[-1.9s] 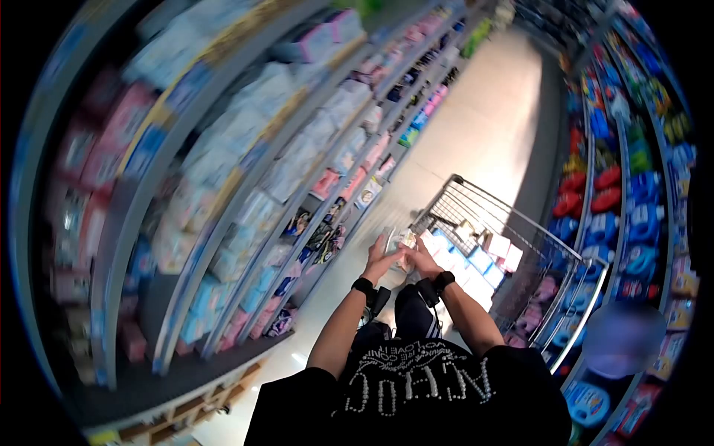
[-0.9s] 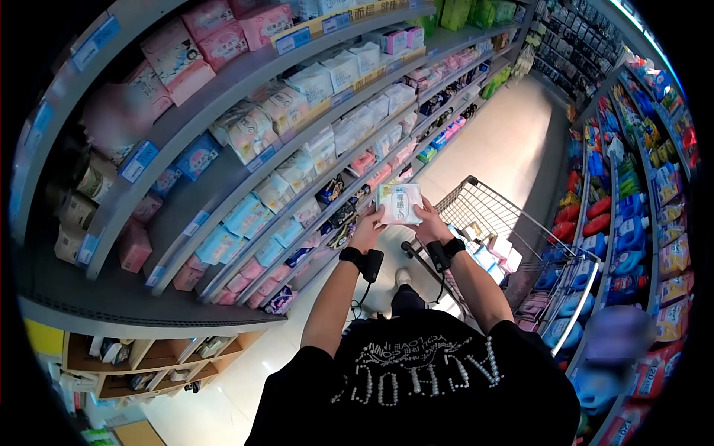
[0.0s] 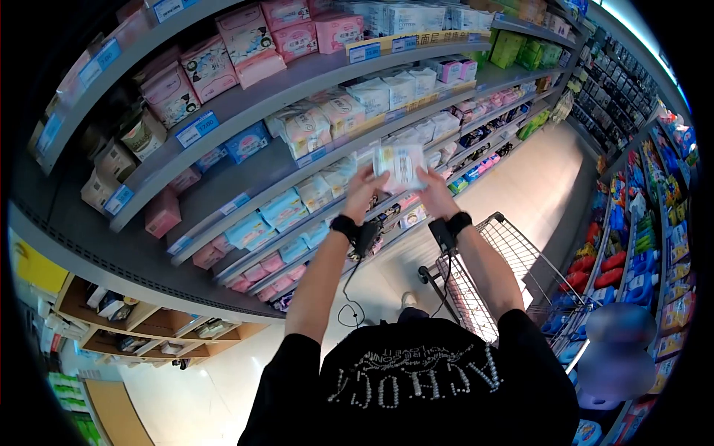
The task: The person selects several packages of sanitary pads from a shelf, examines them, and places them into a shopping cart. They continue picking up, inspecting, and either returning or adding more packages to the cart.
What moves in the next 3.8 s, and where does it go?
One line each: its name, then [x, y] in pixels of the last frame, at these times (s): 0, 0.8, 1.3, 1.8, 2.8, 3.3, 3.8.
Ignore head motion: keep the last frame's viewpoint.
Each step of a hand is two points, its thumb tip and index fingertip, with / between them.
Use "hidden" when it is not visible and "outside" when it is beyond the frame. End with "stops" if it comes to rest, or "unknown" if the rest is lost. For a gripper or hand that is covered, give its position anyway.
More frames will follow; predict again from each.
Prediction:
white sanitary pad pack: [398, 166] [341, 99] stops
small pink sanitary pad pack: [515, 285] [515, 285] [515, 285] [515, 285] [515, 285] [510, 281] [493, 274]
left hand: [387, 172]/[384, 165] [328, 102]/[320, 99] [380, 187]/[380, 184] [452, 278]/[451, 279] [455, 265]/[452, 265] [456, 253]/[448, 254] [431, 255]/[427, 257]
right hand: [420, 165]/[410, 160] [357, 92]/[355, 83] [424, 227]/[421, 226] [491, 309]/[488, 306] [495, 302]/[493, 303] [508, 274]/[514, 289] [499, 279]/[491, 271]

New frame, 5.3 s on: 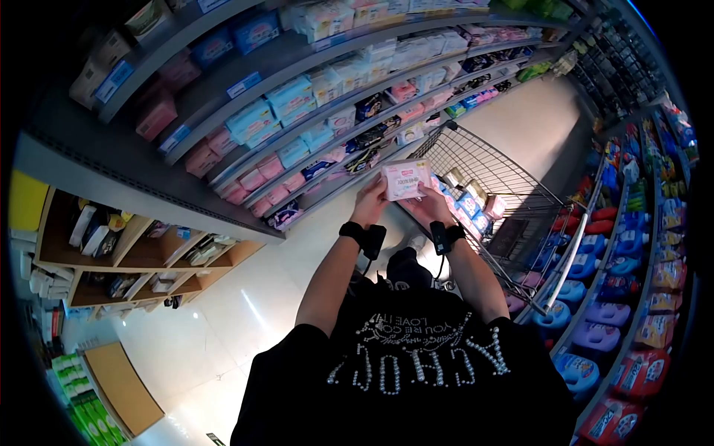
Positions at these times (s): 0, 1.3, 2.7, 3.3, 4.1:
small pink sanitary pad pack: [407, 181] [214, 158] [227, 148] stops
small pink sanitary pad pack: [496, 205] [496, 205] [496, 205] [496, 205] [511, 211]
left hand: [383, 176]/[386, 169] [212, 173]/[200, 162] [256, 187]/[253, 185] [426, 160]/[424, 157] [446, 177]/[445, 177]
right hand: [422, 181]/[412, 173] [228, 158]/[225, 151] [328, 168]/[323, 169] [481, 179]/[476, 180] [506, 208]/[519, 207]

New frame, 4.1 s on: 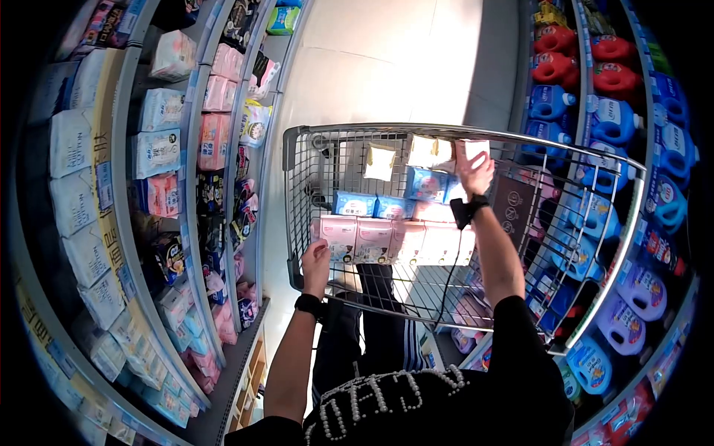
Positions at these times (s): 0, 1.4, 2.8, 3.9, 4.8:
small pink sanitary pad pack: [474, 155] [306, 401] outside [218, 439] [204, 428]
left hand: [327, 247]/[326, 240] [305, 420]/[292, 396] outside [224, 445]/[215, 440] [216, 435]/[209, 439]
right hand: [463, 164]/[487, 150] [316, 421]/[308, 401] outside/[423, 443] outside/[211, 438] [206, 423]/[192, 425]

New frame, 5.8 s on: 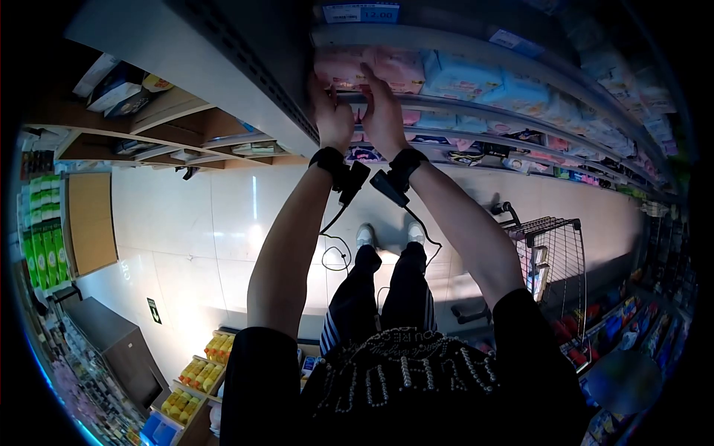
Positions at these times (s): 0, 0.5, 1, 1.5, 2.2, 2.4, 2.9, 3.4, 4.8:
tall pink cartoon-printed pad pack: hidden hidden hidden [524, 289] [524, 289] [511, 284] [516, 286] [530, 279] [553, 256]
left hand: [339, 98]/[315, 65] [336, 113]/[316, 82] [392, 215]/[395, 212] [489, 261]/[488, 255] [548, 268]/[545, 266] [546, 267]/[543, 265] [548, 270]/[545, 268] [547, 258]/[544, 255] [546, 242]/[541, 239]
right hand: [370, 99]/[366, 64] [376, 105]/[362, 68] [449, 244]/[449, 234] [506, 309]/[508, 301] [534, 289]/[533, 285] [519, 285]/[525, 279] [520, 287]/[523, 288] [544, 282]/[542, 279] [560, 266]/[555, 256]

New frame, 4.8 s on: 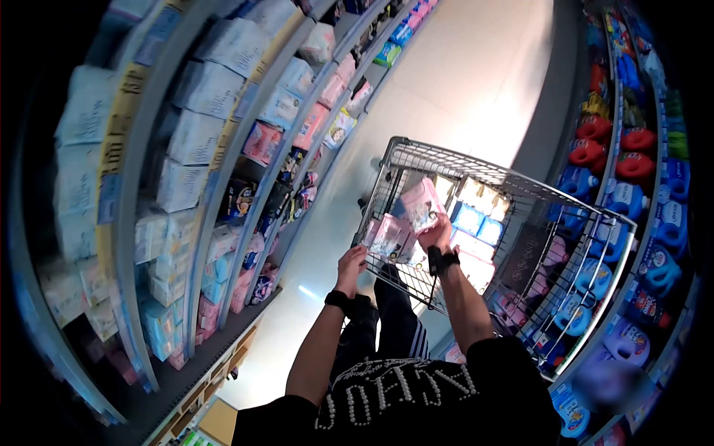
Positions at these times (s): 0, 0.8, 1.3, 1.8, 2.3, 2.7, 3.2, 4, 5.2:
tall pink cartoon-printed pad pack: [423, 206] [256, 328] [200, 391] [189, 398] [139, 394] hidden [65, 380] stops
tall pink cartoon-printed pad pack: [393, 236] hidden hidden hidden hidden hidden hidden hidden [420, 248]
left hand: [363, 249]/[363, 243] [231, 325]/[236, 310] [187, 397]/[190, 384] [181, 403]/[180, 390] [148, 419]/[133, 398] unknown
right hand: [440, 211]/[428, 201] [276, 336]/[270, 324] [220, 409]/[208, 391] [208, 421]/[197, 407] [151, 413]/[138, 395] unknown

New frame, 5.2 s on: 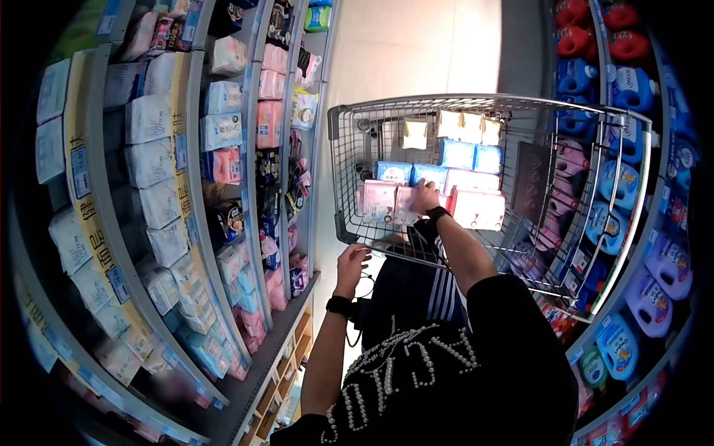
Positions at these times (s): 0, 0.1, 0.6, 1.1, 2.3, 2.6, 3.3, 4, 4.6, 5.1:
tall pink cartoon-printed pad pack: [409, 204] [410, 208] [418, 173] [401, 241] [445, 224] [506, 227] [166, 368] [141, 443] [139, 425] [138, 430]
left hand: [364, 249]/[366, 243] [366, 248]/[369, 243] [342, 244]/[344, 228] [368, 254]/[383, 233] [385, 257]/[387, 209] [458, 261]/[457, 219] [180, 387]/[169, 362] [149, 439]/[148, 438] [145, 426]/[144, 426] [144, 426]/[143, 427]
right hand: [409, 206]/[418, 185] [409, 212]/[417, 191] [442, 168]/[439, 152] [426, 226]/[418, 192] [530, 211]/[483, 175] [574, 214]/[537, 179] [164, 378]/[141, 347] [144, 445]/[127, 444] [138, 421]/[122, 422] [133, 430]/[128, 434]

